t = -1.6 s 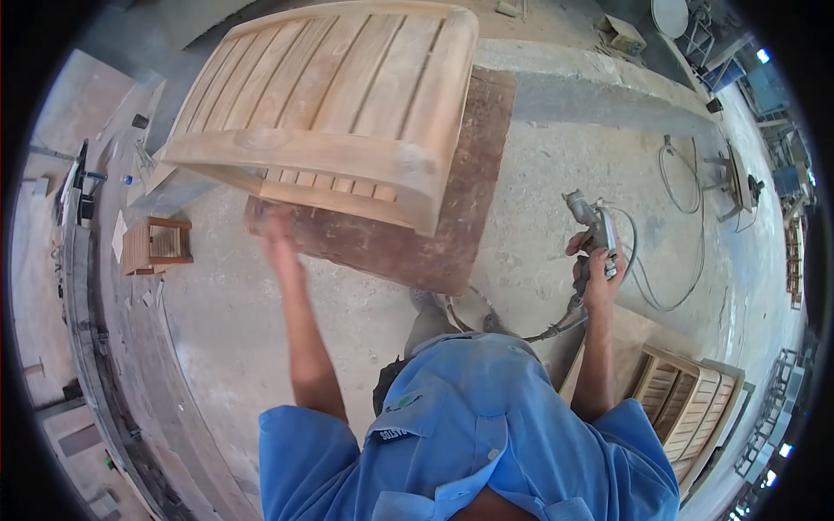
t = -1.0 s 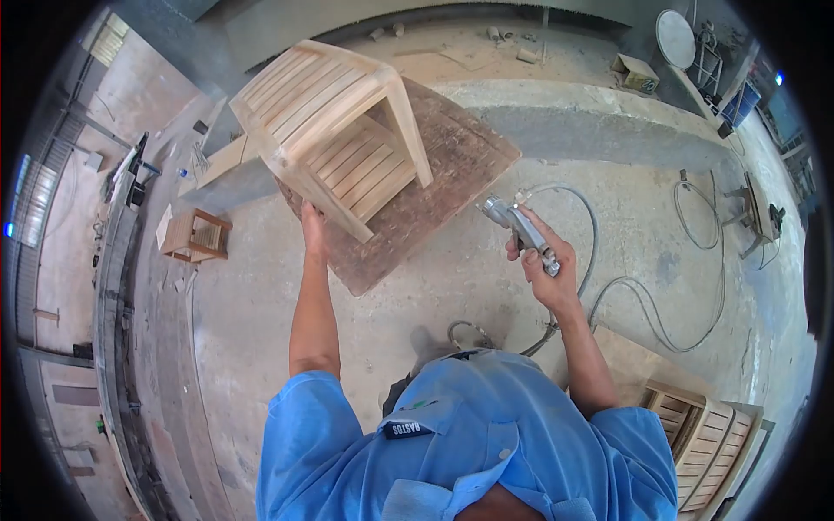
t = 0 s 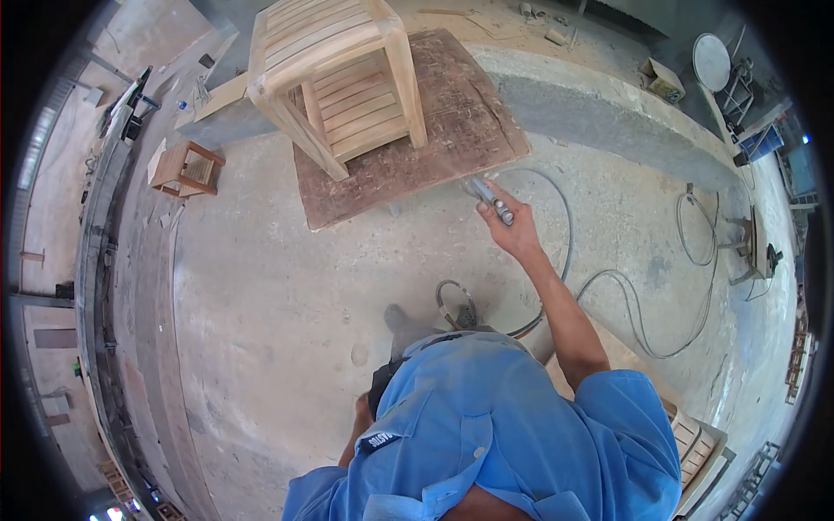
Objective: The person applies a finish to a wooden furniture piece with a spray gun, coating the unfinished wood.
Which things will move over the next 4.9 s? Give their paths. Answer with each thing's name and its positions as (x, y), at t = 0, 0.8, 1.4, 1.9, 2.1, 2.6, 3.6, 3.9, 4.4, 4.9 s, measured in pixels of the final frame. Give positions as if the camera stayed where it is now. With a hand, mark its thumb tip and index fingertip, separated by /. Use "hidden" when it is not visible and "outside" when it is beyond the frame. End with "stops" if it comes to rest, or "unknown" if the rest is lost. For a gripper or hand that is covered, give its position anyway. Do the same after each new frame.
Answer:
metal spray gun with hoses: (489, 199) (464, 211) (384, 163) (327, 178) (283, 200) (334, 214) (332, 151) (330, 178) (320, 157) (260, 128)
slatted wooden stool with shelf: (339, 76) (339, 76) (339, 76) (339, 76) (339, 76) (339, 76) (339, 76) (327, 76) (331, 23) (327, 9)
left hand: (374, 392)/(376, 390) (336, 380)/(338, 378) (313, 355)/(317, 354) (304, 370)/(309, 367) (293, 357)/(297, 357) (308, 375)/(313, 375) (225, 114)/(230, 109) (265, 101)/(268, 93) outside outside
right hand: (478, 206)/(484, 180) (454, 214)/(464, 195) (371, 181)/(387, 144) (314, 202)/(334, 159) (276, 220)/(286, 176) (327, 223)/(332, 201) (321, 156)/(336, 142) (316, 180)/(340, 174) (302, 160)/(334, 147) (245, 142)/(265, 115)

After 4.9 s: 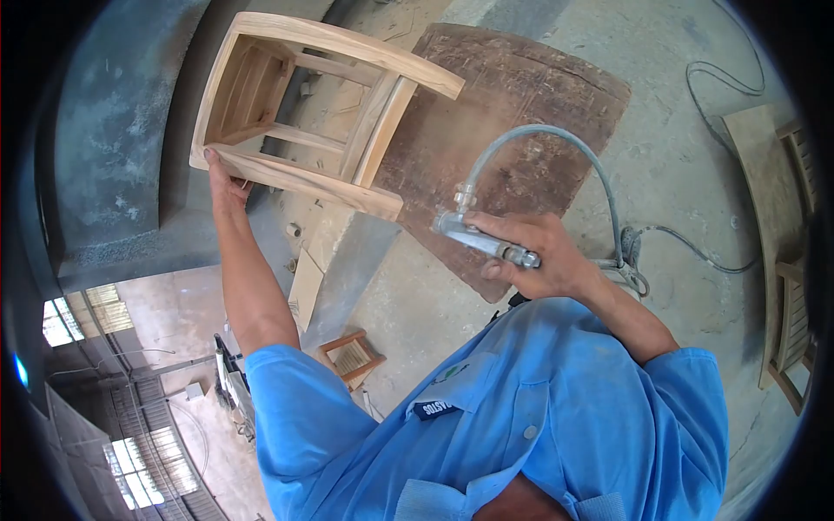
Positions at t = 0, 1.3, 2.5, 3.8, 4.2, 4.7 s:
metal spray gun with hoses: (483, 240) (439, 153) (521, 83) (452, 166) (549, 198) (547, 126)
slatted wooden stool with shelf: (313, 117) (301, 116) (343, 111) (377, 103) (391, 85) (386, 77)
worn brown square turntable board: (493, 150) (493, 150) (493, 150) (485, 167) (492, 149) (492, 145)
left hand: (206, 149)/(225, 156) (202, 140)/(221, 149) (278, 210)/(269, 215) (493, 276)/(493, 284) (486, 284)/(487, 289) (494, 287)/(485, 292)
right hand: (484, 275)/(470, 221) (432, 162)/(433, 146) (514, 84)/(512, 84) (494, 219)/(438, 145) (556, 219)/(531, 190) (565, 154)/(525, 103)

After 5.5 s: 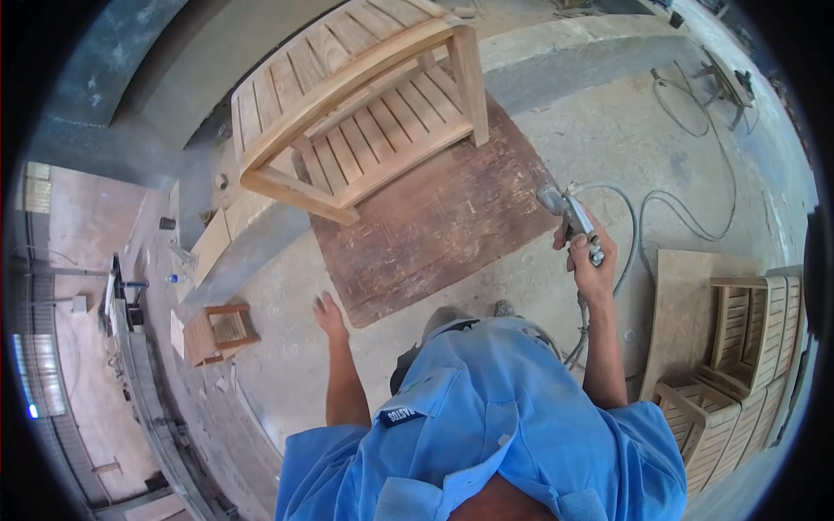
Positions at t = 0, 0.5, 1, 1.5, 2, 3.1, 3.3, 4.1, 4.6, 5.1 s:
metal spray gun with hoses: (573, 221) (463, 207) (410, 174) (437, 158) (508, 110) (326, 97) (327, 67) (467, 97) (397, 192) (565, 187)
slatted wooden stool with shelf: (362, 111) (362, 111) (348, 112) (350, 92) (328, 88) (334, 67) (322, 63) (334, 78) (332, 89) (362, 84)
left hand: (325, 292)/(316, 296) (214, 112)/(205, 95) (352, 89)/(357, 43) (322, 39)/(309, 16) (302, 6)/(281, 5) outside/(296, 5) outside/(292, 6) outside outside (322, 24)/(311, 5)
right hand: (577, 232)/(570, 200) (475, 207)/(458, 200) (409, 169)/(414, 190) (436, 159)/(436, 172) (505, 112)/(508, 110) (314, 100)/(325, 97) (314, 75)/(327, 61) (451, 104)/(469, 89) (391, 211)/(389, 181) (549, 197)/(567, 180)

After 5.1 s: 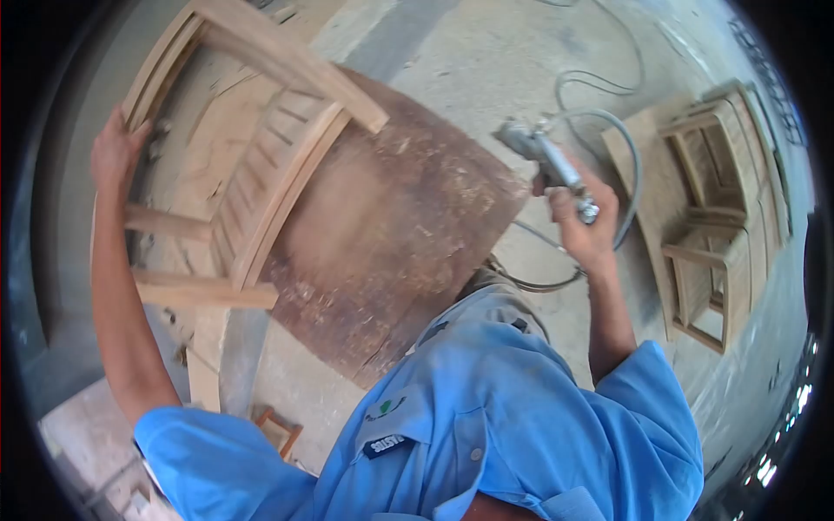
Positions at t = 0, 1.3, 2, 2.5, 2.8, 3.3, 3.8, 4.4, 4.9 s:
metal spray gun with hoses: (550, 164) (618, 282) (535, 360) (677, 209) (711, 209) (604, 252) (619, 431) (533, 358) (633, 357)
slatted wooden stool with shelf: (228, 156) (271, 171) (230, 206) (245, 183) (258, 183) (282, 191) (309, 186) stops
worn brown square turntable board: (378, 221) (378, 221) (323, 261) (333, 251) (345, 247) (356, 247) (366, 226) stops
left hand: (147, 119)/(127, 105) (205, 267)/(174, 252) (398, 366)/(379, 369) (385, 364)/(367, 364) (394, 356)/(370, 353) (418, 351)/(397, 347) (490, 443)/(486, 439) (520, 444)/(518, 442) (503, 433)/(496, 428)
right hand: (541, 190)/(543, 151) (616, 302)/(608, 269) (559, 398)/(515, 339) (711, 261)/(652, 180) (740, 256)/(695, 175) (610, 267)/(593, 235) (620, 443)/(611, 424) (533, 375)/(520, 348) (624, 377)/(626, 345)

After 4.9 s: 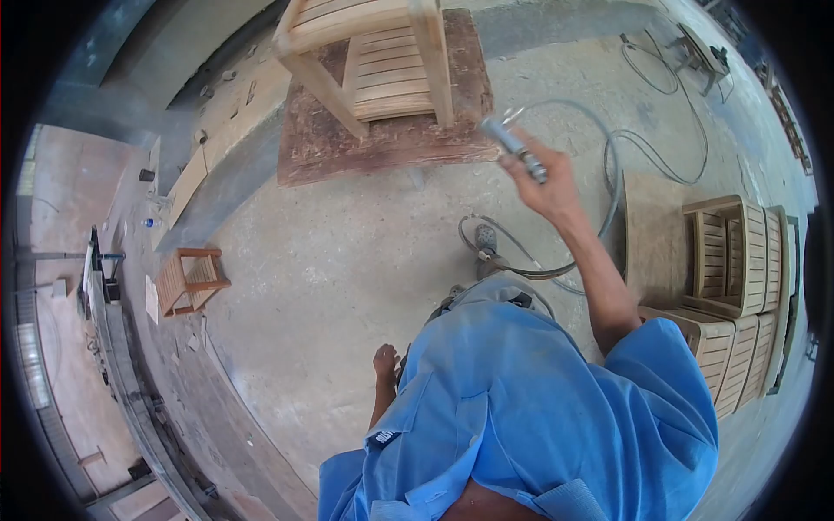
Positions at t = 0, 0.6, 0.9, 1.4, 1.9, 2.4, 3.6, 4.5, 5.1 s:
metal spray gun with hoses: (515, 147) (551, 144) (584, 89) outside hidden hidden hidden hidden hidden
slatted wooden stool with shelf: (371, 55) (371, 55) (371, 55) (371, 55) (363, 19) (364, 22) (344, 83) (301, 490) outside
left hand: (393, 348)/(390, 341) (406, 245)/(403, 248) (424, 154)/(420, 160) (366, 124)/(368, 131) (333, 63)/(319, 76) (303, 33)/(302, 70) (281, 161)/(294, 182) outside outside
right hand: (502, 163)/(509, 131) (556, 141)/(553, 122) (594, 77)/(589, 67) outside unknown

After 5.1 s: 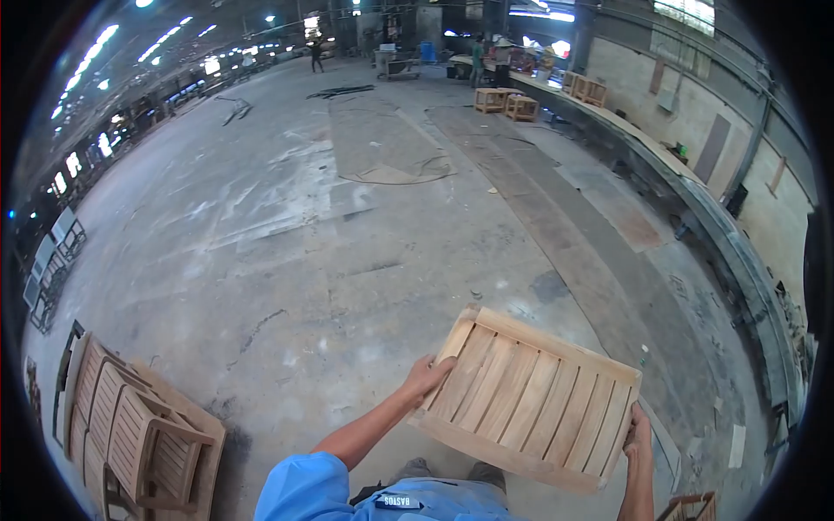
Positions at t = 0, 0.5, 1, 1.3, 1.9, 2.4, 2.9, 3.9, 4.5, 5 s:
slatted wooden stool with shelf: (532, 397) (537, 334) (533, 316) (529, 324) (518, 378) stops
left hand: (454, 362)/(446, 365) (482, 324)/(475, 343) (496, 316)/(487, 329) (511, 354)/(498, 355) outside outside outside (131, 501)/(144, 511) unknown
right hand: (635, 403)/(621, 405) (587, 315)/(583, 328) (572, 303)/(573, 313) (549, 350)/(553, 349) (486, 430)/(490, 426) (301, 455)/(308, 447) (180, 447)/(187, 440) (134, 419)/(148, 421) unknown

